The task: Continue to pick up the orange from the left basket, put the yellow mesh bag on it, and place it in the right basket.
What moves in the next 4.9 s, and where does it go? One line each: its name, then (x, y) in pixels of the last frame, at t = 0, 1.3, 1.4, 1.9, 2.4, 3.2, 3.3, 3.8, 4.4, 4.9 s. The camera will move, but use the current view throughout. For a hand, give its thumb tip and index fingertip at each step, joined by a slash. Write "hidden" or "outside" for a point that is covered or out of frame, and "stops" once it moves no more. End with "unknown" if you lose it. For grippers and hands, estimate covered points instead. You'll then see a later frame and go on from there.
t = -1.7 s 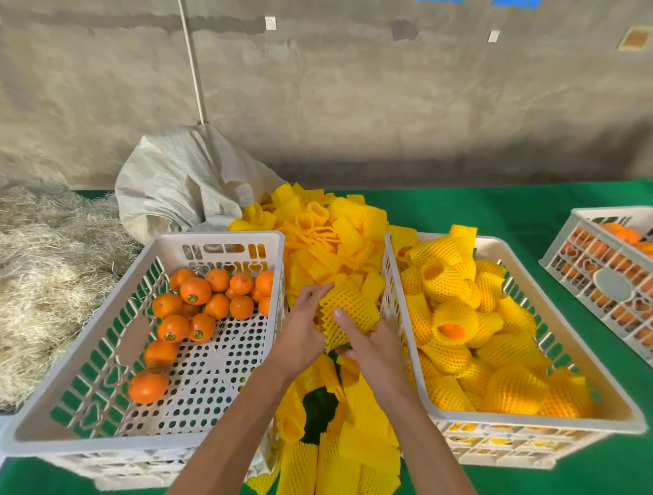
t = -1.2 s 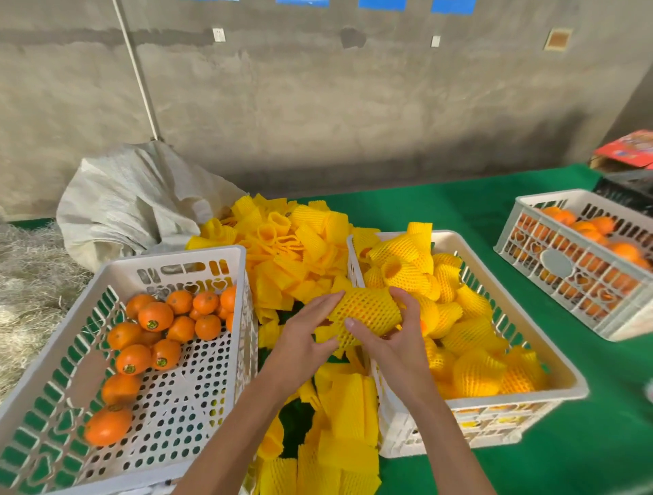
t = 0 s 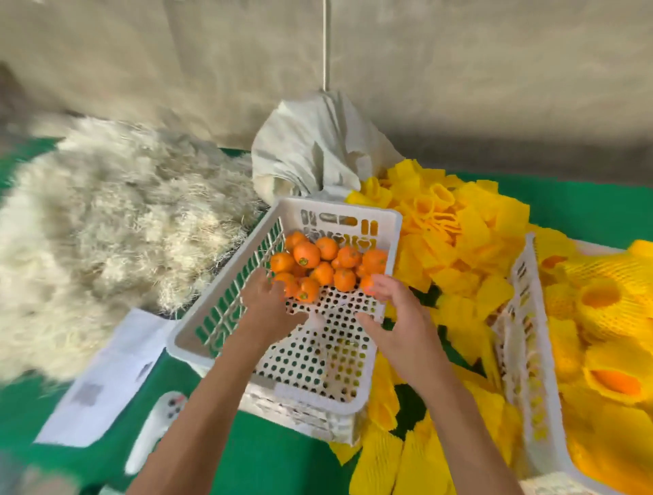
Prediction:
orange: hidden (399, 286) (415, 294) (424, 306) (428, 302) (414, 297) (412, 299) (424, 308) (445, 300) (452, 302)
yellow foam mesh sleeve: hidden hidden hidden hidden hidden hidden hidden (393, 365) (477, 284) (463, 308)
left hand: (304, 315)/(286, 282) (386, 302)/(408, 270) (399, 309)/(422, 276) (407, 322)/(433, 288) (416, 318)/(434, 281) (410, 307)/(413, 265) (408, 308)/(412, 267) (416, 319)/(427, 281) (434, 309)/(440, 270) (442, 279)/(438, 287)
right hand: (357, 313)/(372, 277) (437, 307)/(451, 284) (450, 320)/(465, 299) (385, 382)/(395, 383) (388, 378)/(405, 388) (407, 360)/(409, 364) (403, 363)/(408, 366) (389, 371)/(397, 376) (486, 281)/(509, 302) (466, 305)/(467, 285)

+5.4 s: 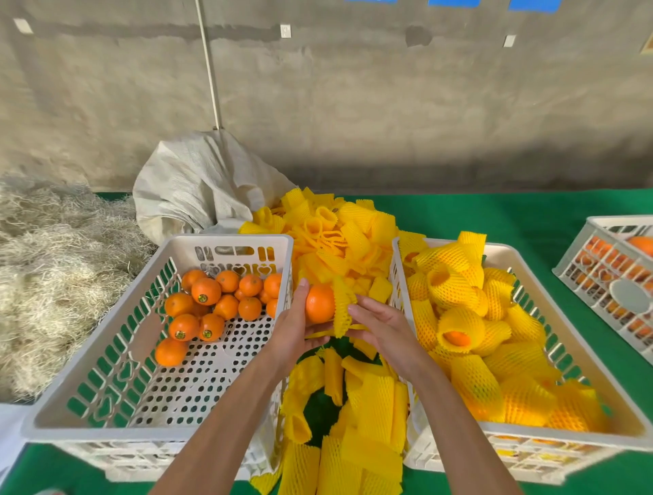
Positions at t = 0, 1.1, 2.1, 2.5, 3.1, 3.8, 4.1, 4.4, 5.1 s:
orange: (319, 303) (340, 313) (326, 313) (327, 306) (325, 313) (335, 310) (333, 312) (320, 314) (336, 267)
yellow foam mesh sleeve: (344, 306) hidden (335, 315) (330, 318) (334, 307) (340, 308) (337, 307) (353, 293) (412, 213)
left hand: (309, 279)/(322, 294) (340, 309)/(344, 303) (331, 299)/(331, 319) (320, 297)/(331, 298) (343, 310)/(309, 289) (328, 296)/(330, 282) (330, 296)/(336, 307) (325, 301)/(329, 302) (341, 253)/(333, 256)
right hand: (351, 307)/(342, 293) (339, 317)/(353, 300) (343, 299)/(349, 295) (347, 299)/(347, 287) (356, 311)/(358, 308) (345, 302)/(349, 295) (350, 295)/(351, 288) (360, 278)/(360, 282) (410, 217)/(415, 219)

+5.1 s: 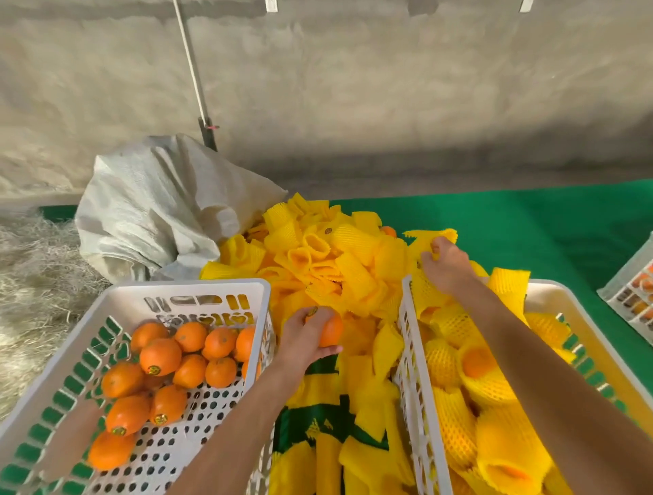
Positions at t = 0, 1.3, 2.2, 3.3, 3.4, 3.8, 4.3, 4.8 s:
orange: (326, 328) (295, 481) (313, 481) (327, 450) (326, 455) (313, 434) (302, 440) (301, 459)
yellow foam mesh sleeve: (428, 245) (429, 291) stops
yellow foam mesh sleeve: hidden hidden (345, 476) (363, 444) (358, 451) (326, 453) (313, 432) (299, 440)
left hand: (333, 311)/(323, 309) (311, 457)/(288, 439) (324, 431)/(340, 431) (324, 460)/(322, 418) (315, 462)/(322, 416) (302, 435)/(309, 407) (316, 430)/(312, 435) (321, 442)/(291, 392)
right hand: (425, 250)/(432, 251) outside/(339, 488) (324, 454)/(330, 427) (377, 401)/(390, 370) (359, 407)/(376, 376) (337, 423)/(325, 412) (326, 435)/(328, 408) (318, 457)/(318, 446)

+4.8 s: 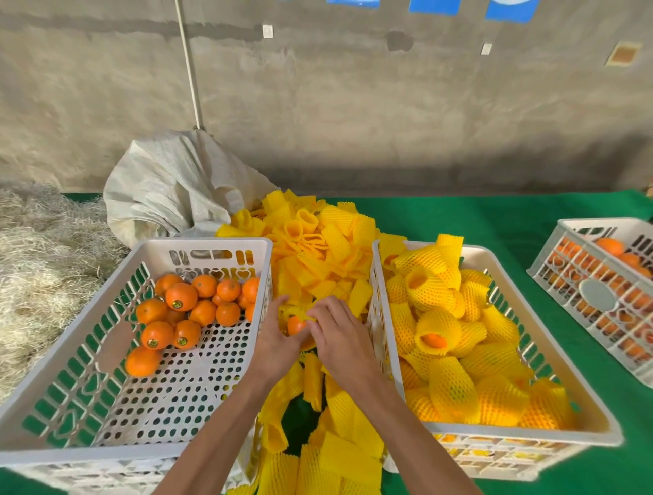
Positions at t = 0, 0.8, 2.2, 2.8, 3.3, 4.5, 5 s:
orange: (300, 328) (313, 333) (315, 324) (320, 301) (483, 297) hidden hidden
yellow foam mesh sleeve: (299, 316) (311, 319) (315, 315) (320, 299) (483, 295) hidden hidden
left hand: (313, 322)/(293, 294) (328, 327)/(299, 319) (323, 325)/(314, 333) (329, 318)/(301, 284) (464, 321)/(444, 266) (188, 322)/(172, 313) (168, 328)/(159, 317)
right hand: (312, 318)/(312, 315) (335, 325)/(333, 314) (322, 339)/(314, 337) (323, 302)/(343, 288) (462, 307)/(501, 295) (212, 294)/(219, 271) (227, 276)/(232, 256)

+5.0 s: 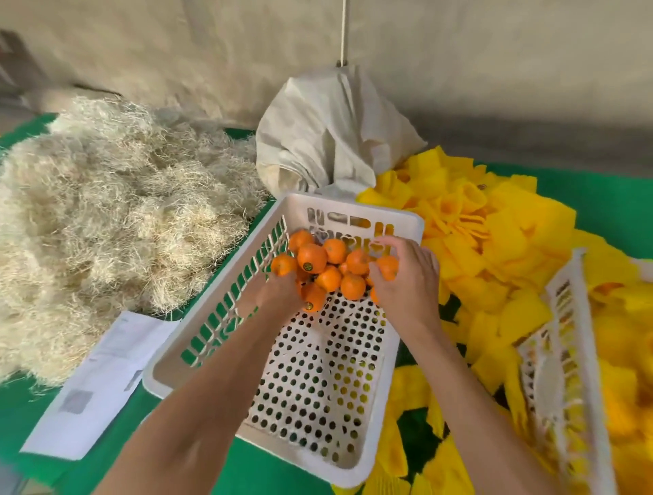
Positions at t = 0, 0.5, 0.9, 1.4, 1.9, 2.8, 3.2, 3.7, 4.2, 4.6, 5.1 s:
orange: (291, 289) (367, 286) (458, 338) (462, 351) (450, 330) (464, 341) (443, 326) (441, 327) (461, 341) (481, 331) outside
yellow foam mesh sleeve: (436, 413) (436, 413) (436, 413) (441, 395) (510, 350) (497, 346) (446, 355) (455, 349) (462, 334) (485, 329) outside
left hand: (297, 294)/(290, 279) (391, 294)/(377, 266) (485, 359)/(475, 313) (484, 373)/(479, 325) (481, 348)/(450, 292) (466, 332)/(473, 321) (446, 306)/(446, 298) (457, 303)/(447, 323) (464, 318)/(474, 331) (504, 327)/(463, 284) outside
right hand: (372, 263)/(382, 241) (403, 304)/(418, 277) (488, 366)/(495, 349) (435, 394)/(449, 400) (502, 367)/(512, 364) (507, 340)/(500, 352) (452, 328)/(452, 306) (472, 317)/(474, 306) (478, 327)/(481, 311) (516, 347)/(515, 329) outside

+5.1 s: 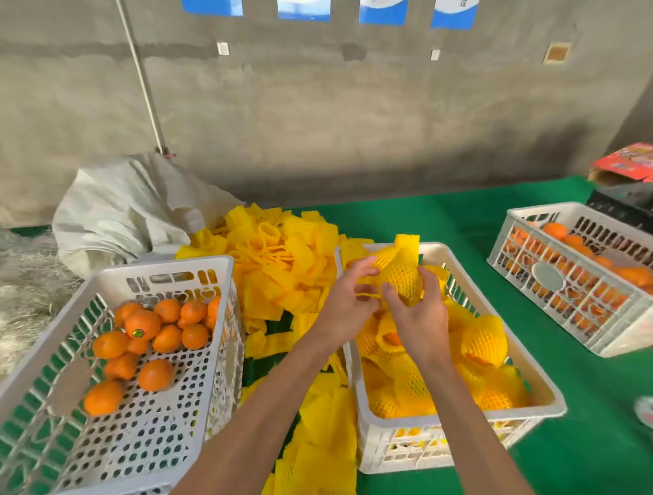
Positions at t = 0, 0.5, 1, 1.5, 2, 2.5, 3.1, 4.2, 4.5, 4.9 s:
orange: (401, 281) (434, 302) (445, 318) stops
orange: (156, 375) (156, 375) (156, 375) (156, 375) (163, 364) (221, 293) (234, 325) (255, 307) (250, 309) (251, 299)
yellow foam mesh sleeve: (401, 279) (434, 298) (441, 310) stops
yellow foam mesh sleeve: (262, 397) (262, 397) (262, 397) (262, 397) (262, 397) (262, 397) (257, 395) (283, 290) (285, 296) (289, 296)
left hand: (377, 301)/(377, 259) (383, 287)/(382, 277) (302, 283)/(307, 282) (153, 318)/(147, 327) (175, 369)/(167, 359) (242, 297)/(230, 276) (255, 328)/(244, 301) (265, 298)/(257, 292) (263, 305)/(260, 301) (245, 293)/(265, 291)
right hand: (386, 283)/(420, 266) (421, 314)/(443, 293) (328, 278)/(337, 263) (205, 308)/(212, 290) (225, 299)/(234, 284) (250, 301)/(259, 284) (263, 395)/(269, 371) (282, 295)/(290, 273) (277, 292)/(303, 273) (286, 298)/(292, 294)

